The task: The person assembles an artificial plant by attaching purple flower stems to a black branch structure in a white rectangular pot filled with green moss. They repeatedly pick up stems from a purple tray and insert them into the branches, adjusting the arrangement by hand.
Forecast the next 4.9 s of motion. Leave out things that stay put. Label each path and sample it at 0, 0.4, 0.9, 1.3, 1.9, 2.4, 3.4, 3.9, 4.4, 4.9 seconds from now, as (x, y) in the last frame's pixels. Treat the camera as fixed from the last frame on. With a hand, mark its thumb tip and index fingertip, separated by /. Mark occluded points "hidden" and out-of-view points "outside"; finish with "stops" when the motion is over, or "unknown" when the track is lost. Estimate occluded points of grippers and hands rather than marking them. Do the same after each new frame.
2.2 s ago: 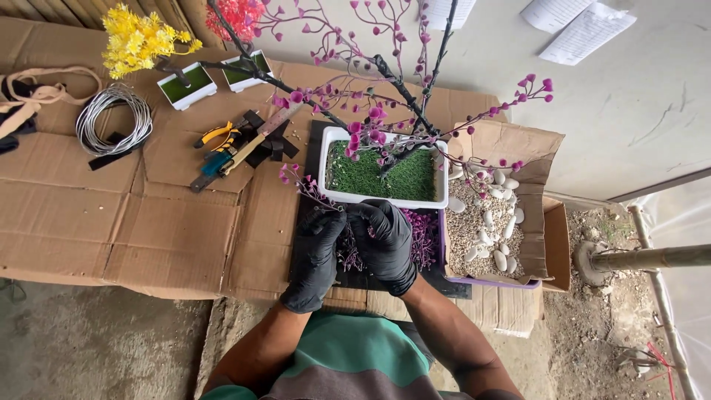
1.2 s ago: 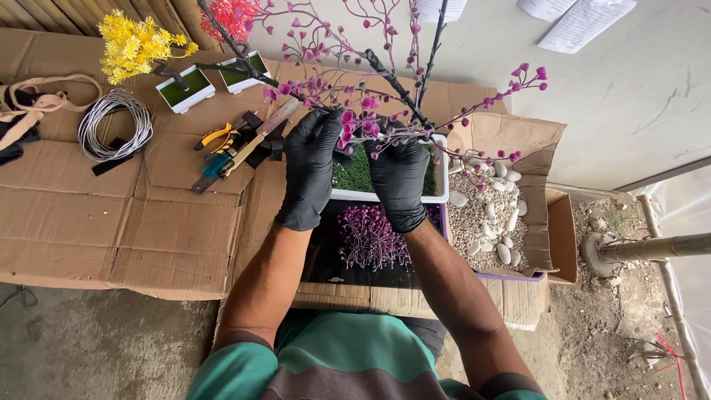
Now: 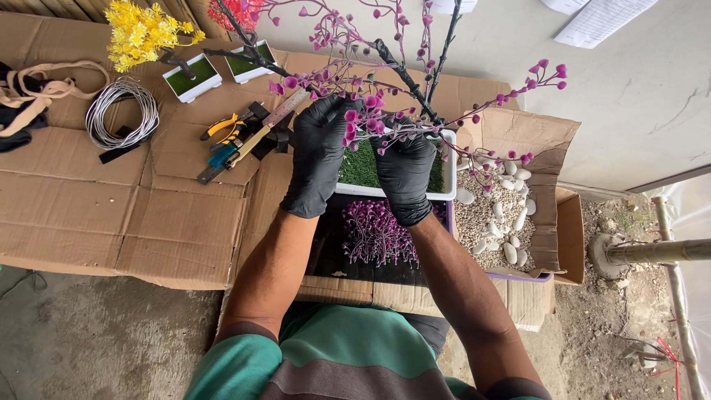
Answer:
left hand: (362, 103)/(357, 96) (369, 102)/(365, 97) (362, 108)/(361, 101) (362, 104)/(355, 100) (362, 99)/(354, 94) (358, 99)/(353, 94) (364, 105)/(362, 101) (357, 106)/(357, 102) (362, 115)/(357, 106) (345, 120)/(356, 110)

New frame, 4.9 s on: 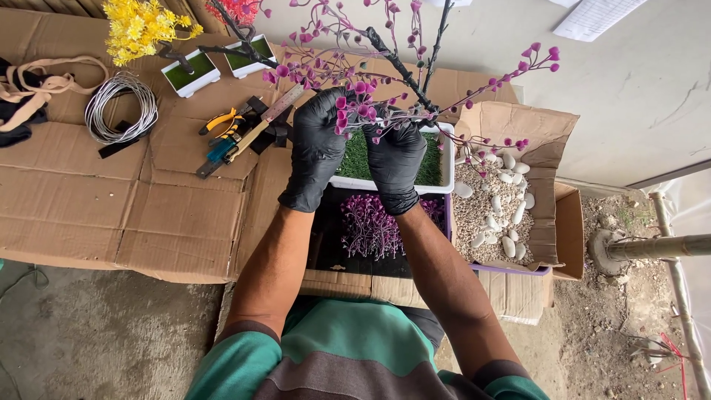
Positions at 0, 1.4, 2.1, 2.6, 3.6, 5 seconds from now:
left hand: (342, 110)/(353, 100) (357, 110)/(354, 96) (356, 114)/(353, 100) (349, 110)/(349, 94) (357, 111)/(353, 92) (356, 107)/(350, 92)
right hand: (363, 118)/(375, 119) (364, 119)/(374, 117) (360, 101)/(381, 84) (360, 73)/(377, 53) (372, 85)/(378, 57) (392, 100)/(382, 70)

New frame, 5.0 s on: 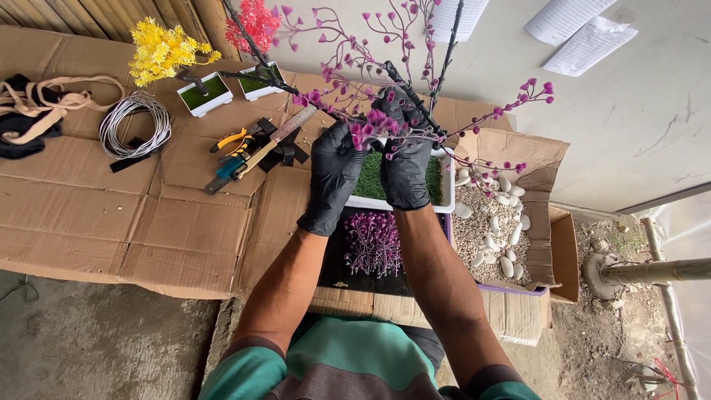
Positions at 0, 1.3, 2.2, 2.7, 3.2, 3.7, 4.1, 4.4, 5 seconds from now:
left hand: (368, 133)/(363, 119) (286, 79)/(243, 37) (312, 48)/outside (268, 137)/(247, 114) (299, 218)/(295, 208) (354, 272)/(347, 264) (359, 266)/(351, 268) (358, 261)/(350, 255) (359, 260)/(351, 246)
right hand: (401, 127)/(393, 101) (379, 120)/(387, 101) (383, 121)/(402, 95) (389, 145)/(390, 121) (375, 238)/(381, 218) (376, 275)/(381, 265) (367, 270)/(367, 264) stops

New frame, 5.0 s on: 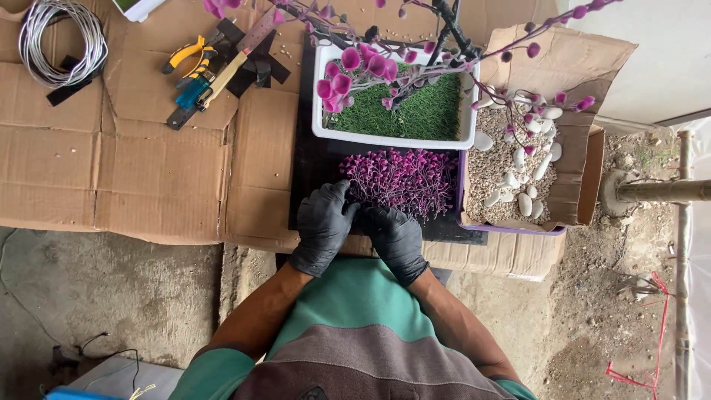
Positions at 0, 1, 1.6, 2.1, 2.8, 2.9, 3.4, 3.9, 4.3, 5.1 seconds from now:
purple flower stem: hidden (340, 194) (337, 182) (330, 167) (273, 81) (280, 76) (279, 64) (279, 62) (281, 68) (293, 78)
left hand: (357, 204)/(347, 189) (346, 198)/(340, 198) (349, 199)/(341, 195) (372, 185)/(371, 172) (340, 95)/(332, 88) (339, 86)/(332, 79) (344, 72)/(329, 62) (347, 72)/(332, 69) (347, 73)/(331, 68) (326, 77)/(324, 73)
right hand: (368, 219)/(367, 210) (357, 227)/(367, 214) (372, 202)/(377, 201) (373, 183)/(381, 177) (385, 95)/(388, 84) (389, 85)/(394, 72) (378, 68)/(386, 63) (380, 66)/(384, 67) (382, 65)/(383, 67) (378, 69)/(380, 64)

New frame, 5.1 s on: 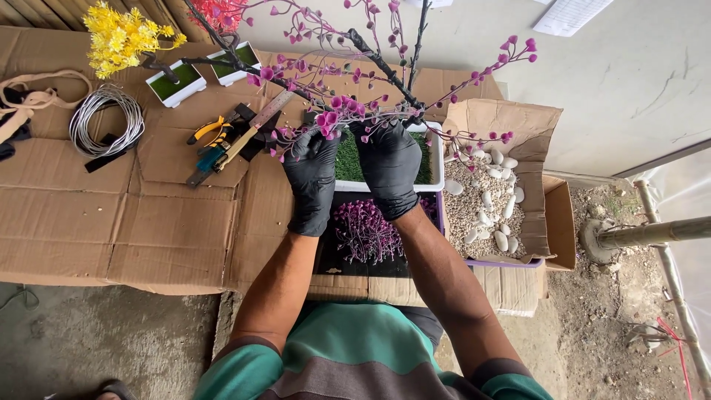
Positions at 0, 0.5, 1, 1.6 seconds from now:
purple flower stem: (295, 137) (309, 152) stops
left hand: (321, 136)/(319, 133) (317, 143)/(322, 130) (300, 144)/(320, 126) (340, 136)/(335, 125)

